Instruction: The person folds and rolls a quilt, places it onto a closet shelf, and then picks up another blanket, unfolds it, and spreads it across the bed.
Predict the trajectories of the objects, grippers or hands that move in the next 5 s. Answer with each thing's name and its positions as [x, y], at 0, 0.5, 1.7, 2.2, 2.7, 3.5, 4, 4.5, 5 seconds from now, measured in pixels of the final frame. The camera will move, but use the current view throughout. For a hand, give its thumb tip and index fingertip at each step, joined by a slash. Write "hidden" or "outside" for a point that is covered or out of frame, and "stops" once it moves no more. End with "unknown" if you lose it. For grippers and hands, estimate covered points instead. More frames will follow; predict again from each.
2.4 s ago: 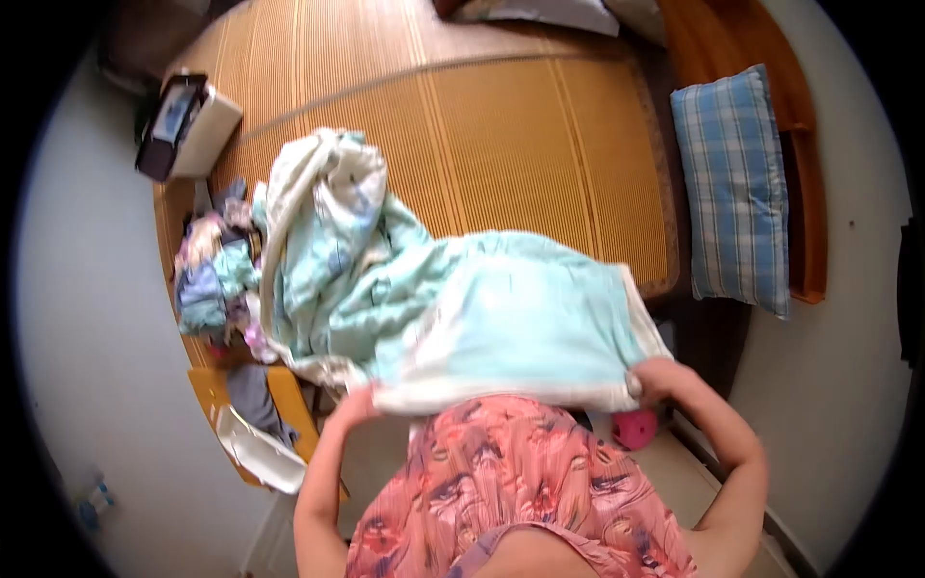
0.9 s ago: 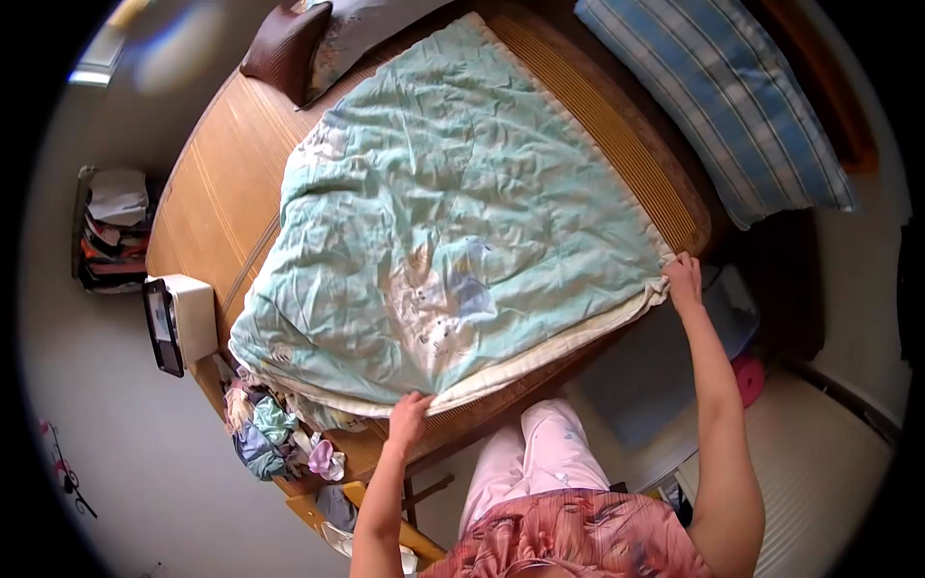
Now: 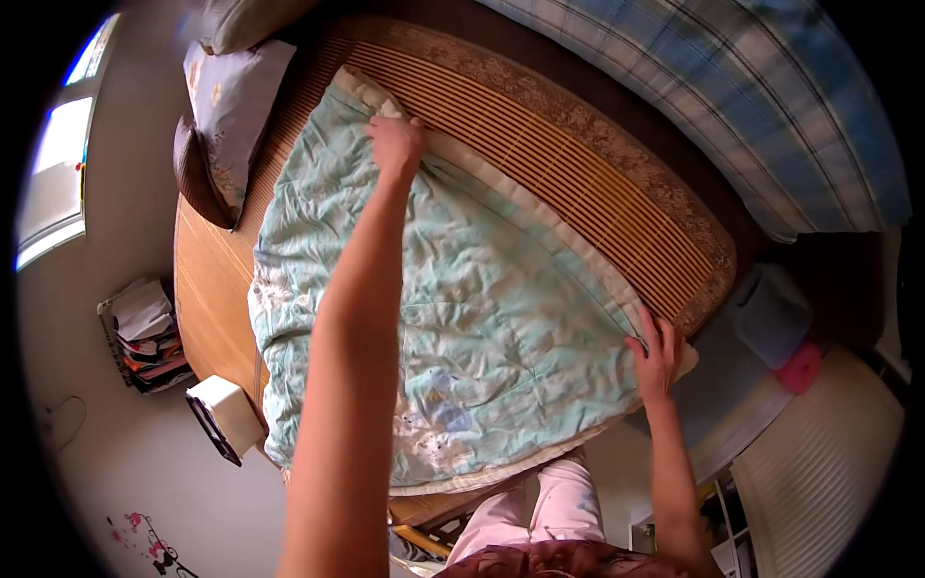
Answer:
mint green patterned quilt: [441, 318] [518, 236] [319, 464] [329, 462] [341, 455] [362, 486] [361, 492] [372, 485] [339, 526]
left hand: [421, 122]/[377, 123] [501, 68]/[463, 40] [396, 508]/[393, 500] [347, 490]/[366, 474] [334, 490]/[339, 483] [395, 547]/[392, 536] [397, 542]/[388, 534] [365, 503]/[352, 490] [367, 552]/[369, 549]
right hand: [638, 338]/[642, 312] [688, 252]/[689, 216] [307, 489]/[279, 483] [384, 535]/[377, 525] [330, 470]/[327, 446] [391, 516]/[390, 495] [429, 546]/[419, 532] [378, 516]/[369, 497] [360, 553]/[359, 542]

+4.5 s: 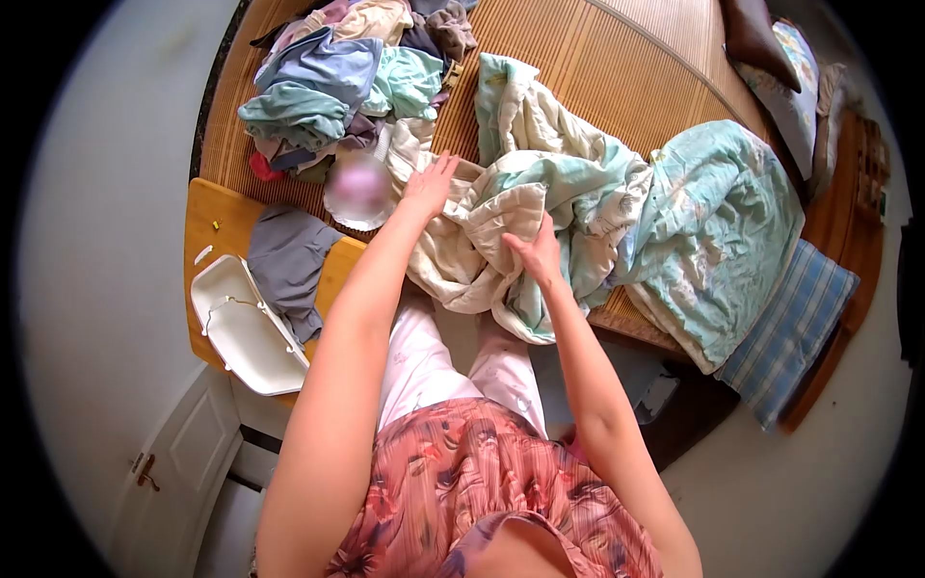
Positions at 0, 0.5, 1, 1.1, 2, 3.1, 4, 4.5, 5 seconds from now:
mint green patterned quilt: [600, 224] [619, 225] [629, 244] [633, 246] [625, 250] [637, 268] [643, 258] [616, 251] [613, 242]
left hand: [435, 183]/[454, 154] [418, 260]/[407, 253] [389, 355]/[396, 308] [377, 343]/[391, 291] [433, 350]/[434, 288] [386, 257]/[404, 232] [485, 261]/[504, 242] [431, 227]/[443, 237] [420, 144]/[442, 147]
right hand: [510, 236]/[536, 209] [629, 294]/[622, 275] [643, 332]/[636, 315] [641, 330]/[631, 315] [512, 363]/[499, 332] [514, 443]/[485, 425] [698, 419]/[701, 386] [625, 452]/[617, 428] [533, 442]/[505, 423]

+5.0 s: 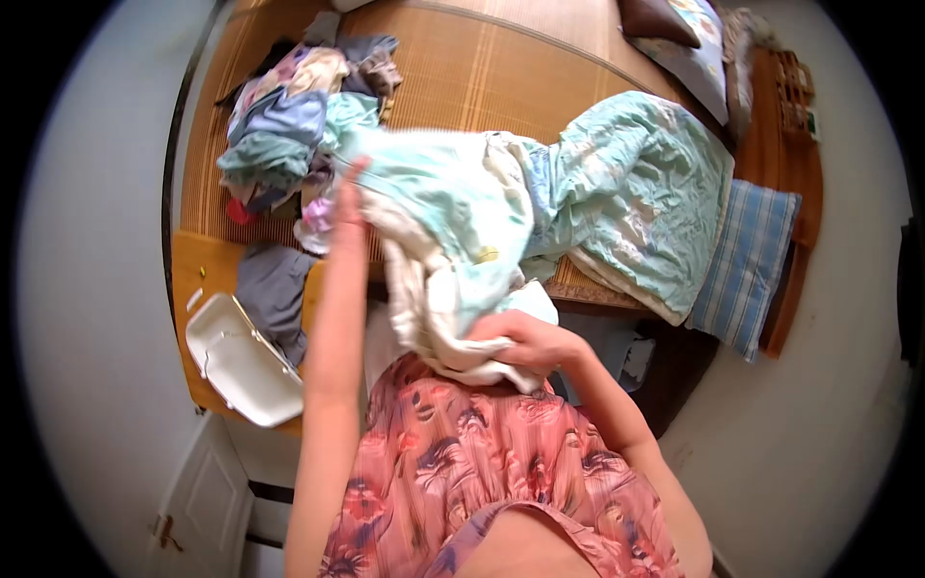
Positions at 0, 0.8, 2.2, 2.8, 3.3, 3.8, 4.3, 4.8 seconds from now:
mint green patterned quilt: [542, 217] [465, 224] [483, 233] [458, 131] [458, 131] [446, 136] [484, 143] [472, 163]
white storage box with dark lid: [376, 5] [376, 5] [376, 5] outside outside hidden hidden hidden
left hand: [367, 161]/[383, 162] [259, 182]/[216, 159] [276, 109]/[294, 97] outside outside [319, 137]/[310, 119] [368, 219]/[344, 222] [252, 262]/[273, 240]
right hand: [492, 359]/[466, 347] [539, 111]/[529, 96] [653, 162]/[644, 154] [458, 106]/[467, 60] [461, 103]/[464, 56] [467, 95]/[467, 53] [404, 235]/[393, 210] [357, 263]/[354, 254]

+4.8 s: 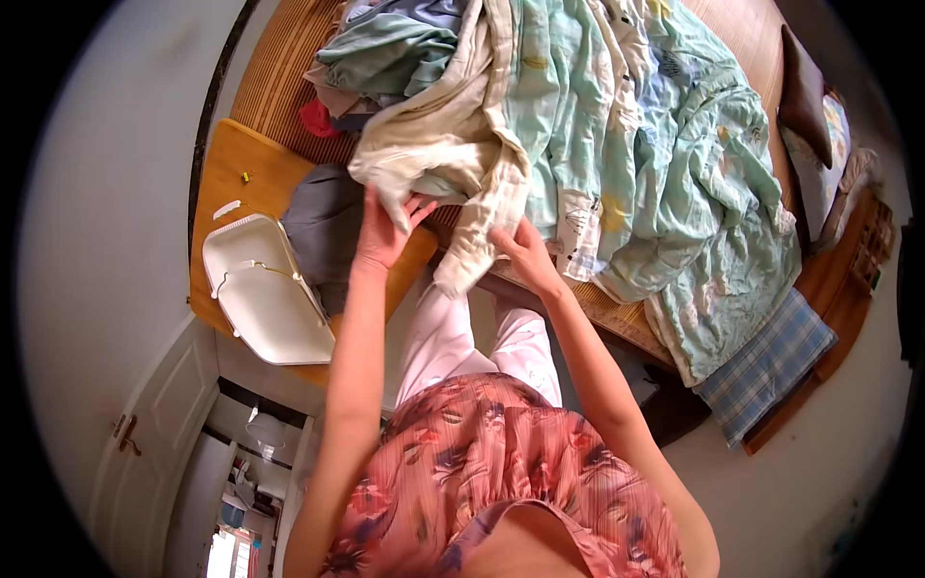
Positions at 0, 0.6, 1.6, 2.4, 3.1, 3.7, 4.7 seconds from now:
mint green patterned quilt: [607, 166] [595, 180] [649, 203] [645, 186] [658, 216] [647, 195] [658, 194]
left hand: [370, 176]/[400, 160] [363, 323]/[359, 282] [353, 381]/[432, 306] [315, 424]/[385, 353] [483, 260]/[470, 218] [530, 212]/[547, 188] [595, 309]/[600, 261]
right hand: [497, 232]/[492, 218] [359, 352]/[350, 279] [522, 342]/[558, 306] [539, 288]/[547, 260] [454, 348]/[446, 326] [610, 267]/[583, 250] [630, 226]/[611, 208]

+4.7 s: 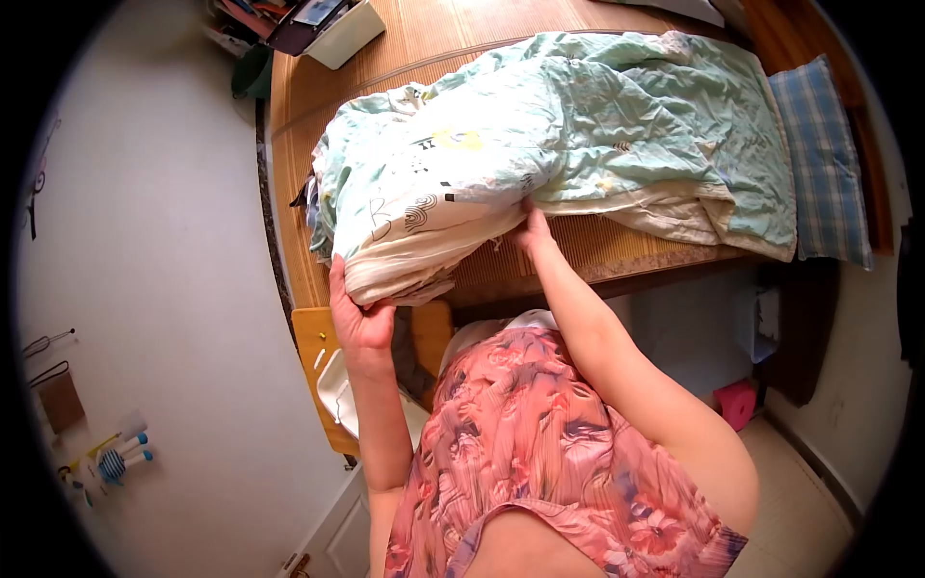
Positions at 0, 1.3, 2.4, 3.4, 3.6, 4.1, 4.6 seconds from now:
mint green patterned quilt: [549, 152] [502, 176] [478, 171] [462, 186] [462, 186] [542, 203] [507, 214]
left hand: [332, 256]/[354, 240] [392, 281]/[386, 270] [341, 329]/[350, 316] [366, 295]/[364, 291] [456, 279]/[460, 275] [478, 265]/[481, 265] [451, 266]/[448, 272]
right hand: [523, 193]/[508, 197] [431, 293]/[398, 270] [331, 191]/[354, 160] [409, 248]/[414, 245] [531, 291]/[532, 289] [616, 298]/[613, 294] [603, 240]/[604, 250]

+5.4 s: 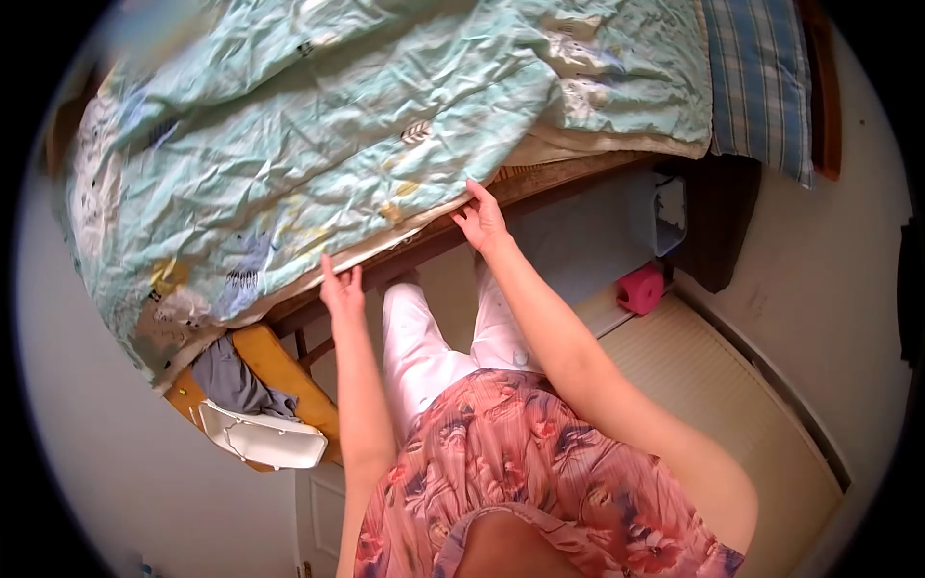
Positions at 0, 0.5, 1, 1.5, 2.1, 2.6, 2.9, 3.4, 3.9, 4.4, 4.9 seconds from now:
mint green patterned quilt: [383, 130] [464, 90] [520, 83] [541, 79] [600, 42] [648, 50] [676, 56] [688, 85] [693, 52] [655, 16] outside
left hand: [323, 255]/[329, 259] [432, 206]/[427, 208] [558, 194]/[559, 174] [538, 193]/[555, 172] [624, 147]/[631, 132] [665, 143]/[669, 113] [715, 122]/[707, 119] [739, 116]/[735, 111] [763, 114]/[751, 105] [724, 71]/[708, 43] outside
right hand: [470, 180]/[466, 178] [616, 126]/[617, 130] [624, 152]/[624, 155] [650, 152]/[654, 152] [671, 152]/[667, 151] [707, 131]/[714, 126] [712, 139]/[717, 118] [749, 136]/[744, 130] [760, 136]/[756, 129] [753, 139]/[748, 126] [719, 131]/[708, 97]

